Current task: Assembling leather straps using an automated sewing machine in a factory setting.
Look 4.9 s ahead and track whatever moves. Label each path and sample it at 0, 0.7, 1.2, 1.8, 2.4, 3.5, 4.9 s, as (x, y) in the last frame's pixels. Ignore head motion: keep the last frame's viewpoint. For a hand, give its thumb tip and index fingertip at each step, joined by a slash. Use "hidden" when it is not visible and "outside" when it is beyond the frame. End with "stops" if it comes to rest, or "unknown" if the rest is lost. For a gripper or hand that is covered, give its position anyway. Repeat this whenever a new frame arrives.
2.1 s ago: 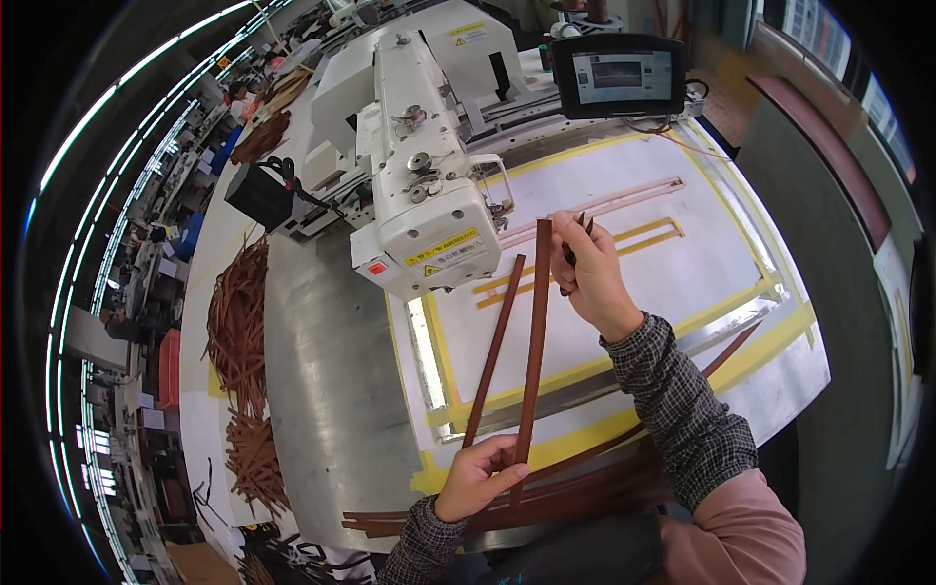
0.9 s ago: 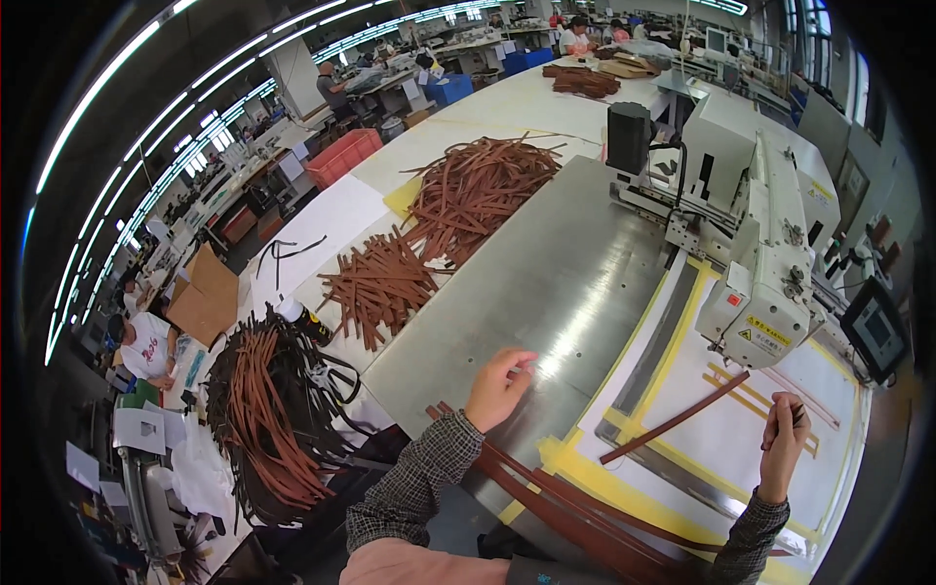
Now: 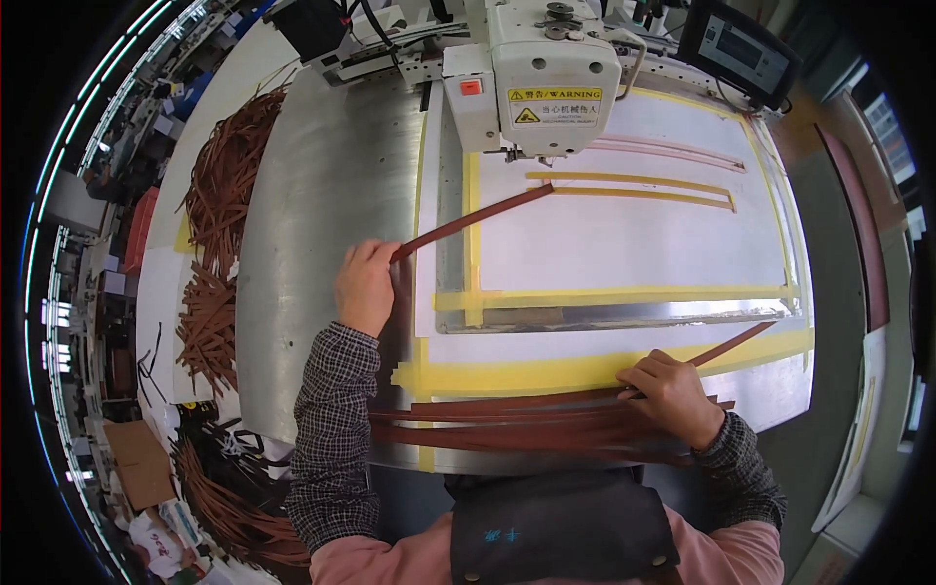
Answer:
brown leather strap: (468, 221) (441, 231) (441, 231) (441, 231) (441, 231) (441, 231) (394, 216)
long brown leather strap: (603, 393) (608, 341) (640, 300) (682, 266) (681, 286) (679, 287) (713, 258)
black thread snips: (632, 389) (653, 349) (786, 290) (576, 271) (561, 290) (558, 302) (593, 187)
left hand: (394, 269)/(401, 247) (406, 346)/(409, 332) (453, 314)/(462, 312) (512, 293)/(517, 291) (520, 285)/(514, 274) (524, 296)/(524, 290) (463, 197)/(463, 189)
right hand: (629, 396)/(628, 380) (646, 348)/(647, 332) (776, 296)/(780, 296) (558, 277)/(559, 263) (543, 289)/(542, 278) (541, 298)/(542, 286) (572, 189)/(581, 192)

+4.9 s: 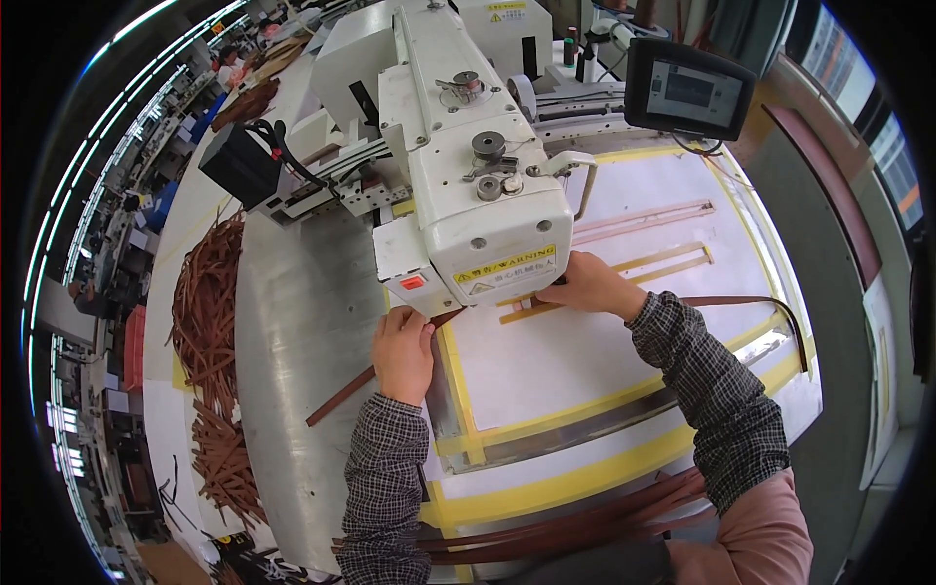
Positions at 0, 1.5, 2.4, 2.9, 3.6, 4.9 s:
long brown leather strap: (695, 301) (683, 293) (687, 279) (628, 456) (605, 409) (581, 386)
black thread snips: (560, 281) (557, 288) hidden hidden (588, 274) (577, 283)
left hand: (433, 328)/(431, 319) (517, 330)/(523, 307) (517, 322)/(524, 302) (516, 326)/(520, 305) stops
right hand: (539, 292)/(549, 288) (539, 293)/(543, 286) (829, 269)/(832, 265) (666, 270)/(657, 266) (577, 282)/(591, 285) (565, 291)/(580, 286)

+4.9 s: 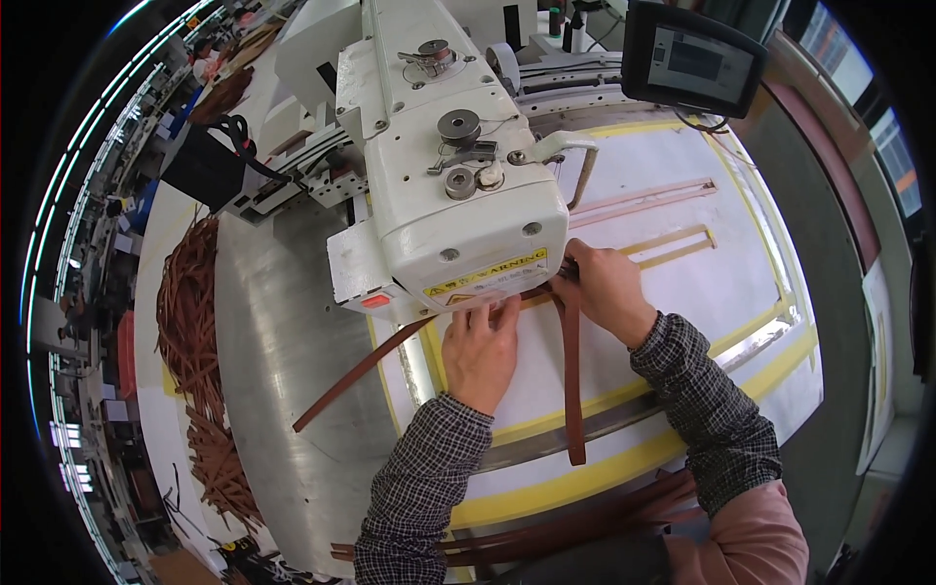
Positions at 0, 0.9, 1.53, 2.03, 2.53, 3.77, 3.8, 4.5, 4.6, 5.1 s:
long brown leather strap: (573, 380) (593, 269) (592, 274) (594, 267) (607, 269) (592, 262) (591, 261) (565, 269) (558, 270) (527, 284)
black thread snips: (567, 269) (698, 265) (696, 273) (645, 273) (537, 329) (525, 323) (524, 322) (542, 319) (548, 311) (534, 323)
left hand: (505, 324)/(512, 297) (492, 325)/(501, 299) (490, 328)/(498, 302) (497, 320)/(503, 296) (504, 322)/(506, 296) (507, 323)/(496, 290) (506, 322)/(494, 290) (485, 318)/(475, 295) (478, 316)/(468, 295) (500, 317)/(487, 291)
right hand: (555, 279)/(571, 273) (690, 253)/(694, 230) (691, 266)/(692, 239) (649, 271)/(659, 248) (531, 318)/(531, 286) (523, 320)/(518, 286) (522, 320)/(518, 286) (529, 315)/(536, 279) (539, 306)/(549, 273) (523, 322)/(530, 283)

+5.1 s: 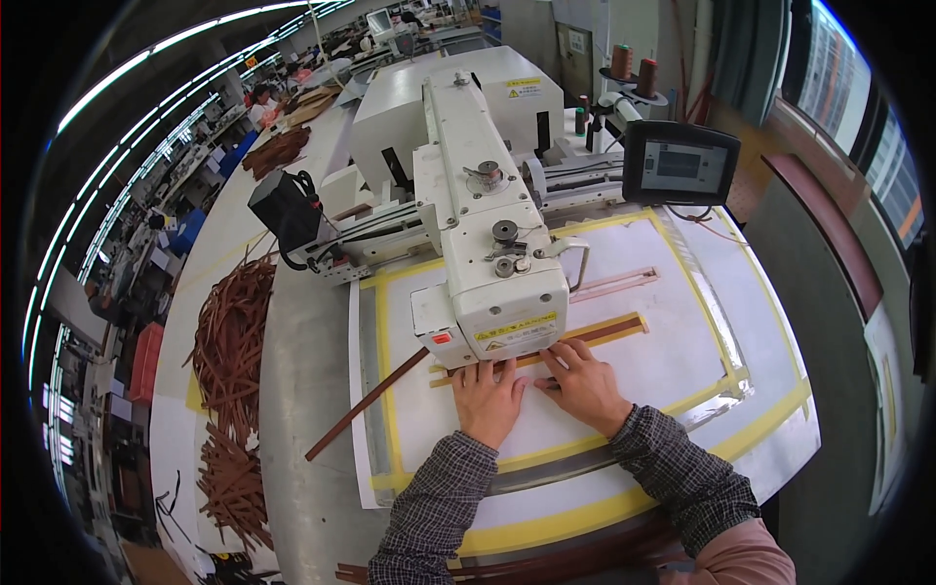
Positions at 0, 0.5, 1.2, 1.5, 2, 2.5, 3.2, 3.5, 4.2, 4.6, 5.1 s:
long brown leather strap: (544, 352) (526, 359) (492, 368) (479, 367) (449, 373) (438, 375) (459, 371) (481, 367) (475, 368) (499, 359) (601, 327)
black thread snips: (548, 385) (543, 386) (548, 387) (559, 377) (549, 386) (532, 394) (556, 375) (570, 344) (575, 329) (609, 313) (561, 363)
left hand: (521, 379)/(512, 357) (523, 383)/(511, 358) (525, 379)/(516, 358) (515, 376)/(506, 360) (520, 376)/(514, 356) (502, 376)/(498, 362) (506, 379)/(504, 364) (521, 380)/(522, 364) (536, 357)/(530, 357) (526, 368)/(520, 364) (514, 384)/(514, 377)
right hand: (540, 384)/(547, 352) (537, 384)/(546, 350) (538, 382)/(548, 349) (549, 376)/(560, 347) (542, 383)/(544, 356) (529, 390)/(529, 362) (553, 375)/(552, 355) (568, 362)/(562, 343) (570, 334)/(575, 320) (599, 325)/(604, 306) (559, 361)/(553, 340)

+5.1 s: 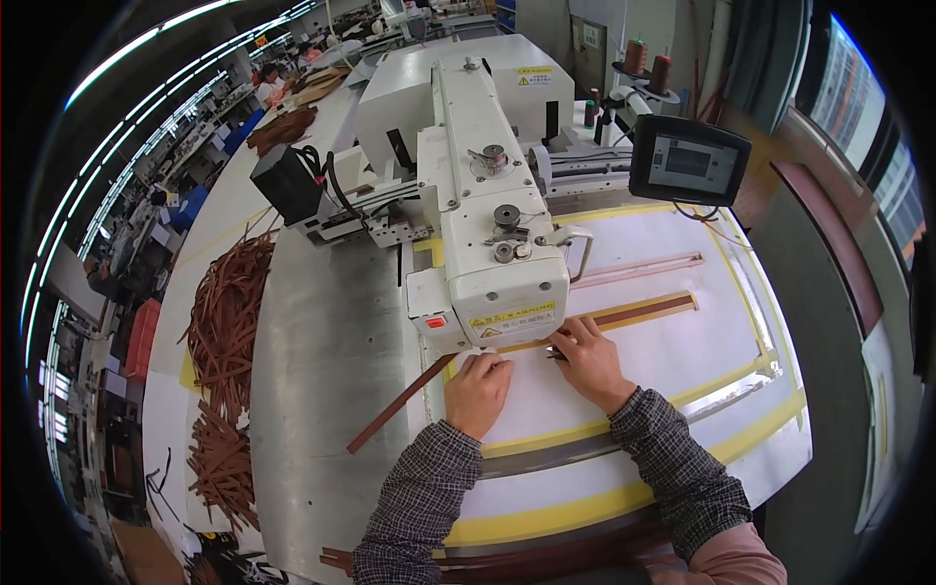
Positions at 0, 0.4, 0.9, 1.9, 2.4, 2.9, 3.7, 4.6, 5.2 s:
brown leather strap: (399, 401) (392, 410) (377, 395) stops
long brown leather strap: (600, 320) (603, 318) (619, 315) (611, 317) (607, 318) (586, 323) (553, 333) (510, 345) (483, 346)
black thread snips: (557, 355) (547, 361) (537, 362) (545, 362) (549, 360) (549, 366) (559, 359) (554, 366) (567, 354)
left hand: (509, 374)/(509, 366) (446, 352)/(442, 346) (421, 355)/(419, 342) (506, 366)/(512, 350) (505, 367)/(511, 348) (504, 359)/(502, 344) (495, 359)/(491, 343) (490, 361)/(486, 346) (486, 358)/(482, 344)
right hand: (555, 352)/(550, 331) (552, 359)/(538, 339) (545, 360)/(528, 339) (551, 359)/(535, 335) (547, 358)/(536, 336) (540, 362)/(540, 338) (549, 355)/(557, 330) stops

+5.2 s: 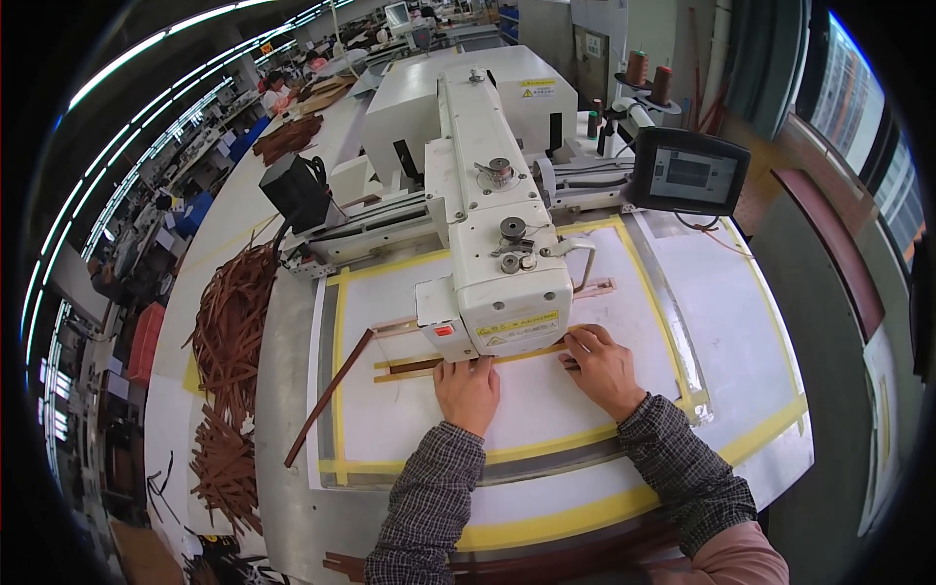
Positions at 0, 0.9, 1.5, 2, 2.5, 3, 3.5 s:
brown leather strap: (326, 396) (326, 396) (326, 396) (313, 379) (245, 457) (266, 548) (264, 580)
long brown leather strap: (490, 355) (448, 363) (449, 362) (449, 362) (449, 362) (449, 362) (416, 478)
black thread snips: (572, 364) (556, 373) (562, 384) (566, 394) (621, 393) (589, 420) (504, 455)
left hand: (493, 368)/(488, 354) (515, 372)/(510, 356) (412, 359)/(412, 342) (316, 378)/(312, 379) (250, 451)/(250, 448) (268, 535)/(272, 541) (275, 569)/(272, 566)
right hand: (566, 359)/(569, 342) (551, 365)/(547, 350) (559, 376)/(552, 363) (556, 384)/(553, 375) (611, 396)/(610, 378) (576, 437)/(573, 415) (472, 440)/(458, 436)

